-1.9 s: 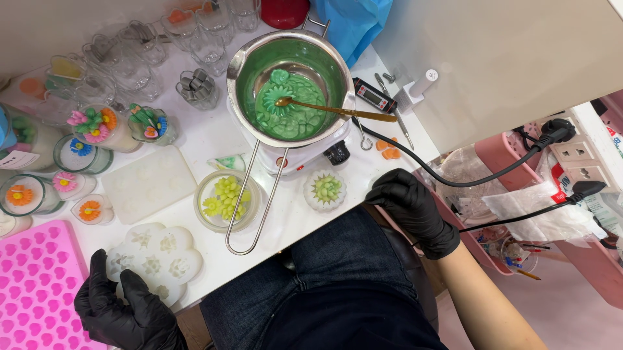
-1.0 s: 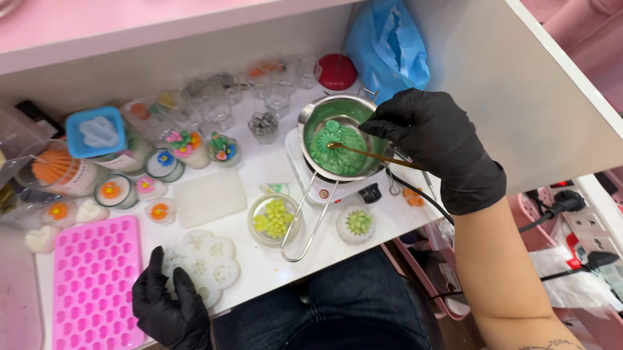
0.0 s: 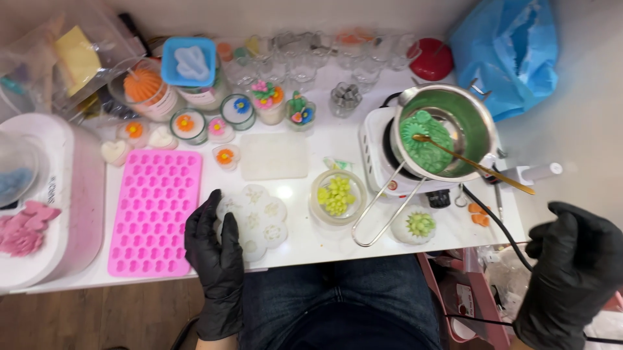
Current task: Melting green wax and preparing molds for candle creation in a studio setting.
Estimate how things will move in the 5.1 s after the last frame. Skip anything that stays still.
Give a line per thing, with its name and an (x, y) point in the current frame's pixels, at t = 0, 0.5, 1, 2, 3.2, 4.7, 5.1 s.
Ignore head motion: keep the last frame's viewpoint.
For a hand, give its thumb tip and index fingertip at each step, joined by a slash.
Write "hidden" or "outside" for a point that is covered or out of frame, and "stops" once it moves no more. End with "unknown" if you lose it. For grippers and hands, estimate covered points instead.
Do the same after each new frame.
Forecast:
steel melting pot with wire handle: (445, 133) (445, 133) (445, 133) (439, 146) (439, 146) (451, 145) (453, 145)
long gold stirring spoon: (471, 163) (471, 163) (471, 163) (478, 161) (511, 153) (517, 152) (498, 162)
left hand: (230, 217)/(214, 196) (310, 219)/(290, 180) (350, 222)/(335, 184) (399, 221)/(389, 200) (397, 225)/(389, 199) (413, 224)/(397, 184) (414, 224)/(398, 188)
right hand: (563, 216)/(556, 215) (481, 227)/(471, 237) (492, 191)/(515, 161) (475, 180)/(477, 158) (507, 179)/(526, 160) (547, 156)/(534, 157) (533, 157)/(511, 160)

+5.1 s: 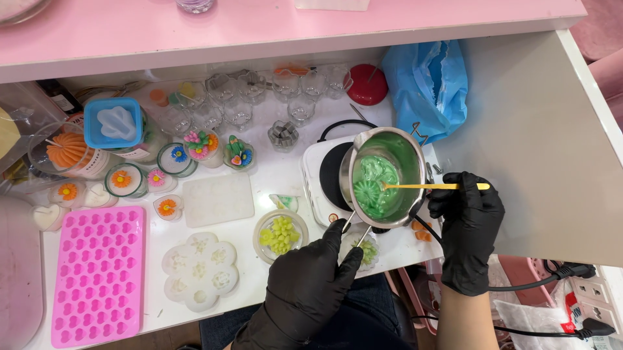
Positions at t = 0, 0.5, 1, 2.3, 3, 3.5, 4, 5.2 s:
steel melting pot with wire handle: (386, 177) (378, 175) (376, 173) (372, 171) (368, 168) stops
long gold stirring spoon: (433, 187) (445, 192) (412, 210) (399, 192) (400, 200) (413, 179) (420, 178) (398, 189)
left hand: (358, 256)/(344, 218) (350, 252)/(337, 209) (346, 253)/(339, 216) (348, 252)/(337, 215) (308, 247)/(313, 227) (183, 241)/(191, 245) (210, 239)/(200, 221) (215, 199)/(201, 157)
right hand: (468, 176)/(451, 179) (481, 198)/(479, 193) (423, 214)/(425, 210) (414, 205)/(408, 195) (417, 220)/(405, 204) (433, 194)/(437, 184) (440, 191)/(440, 185) (478, 224)/(487, 212)

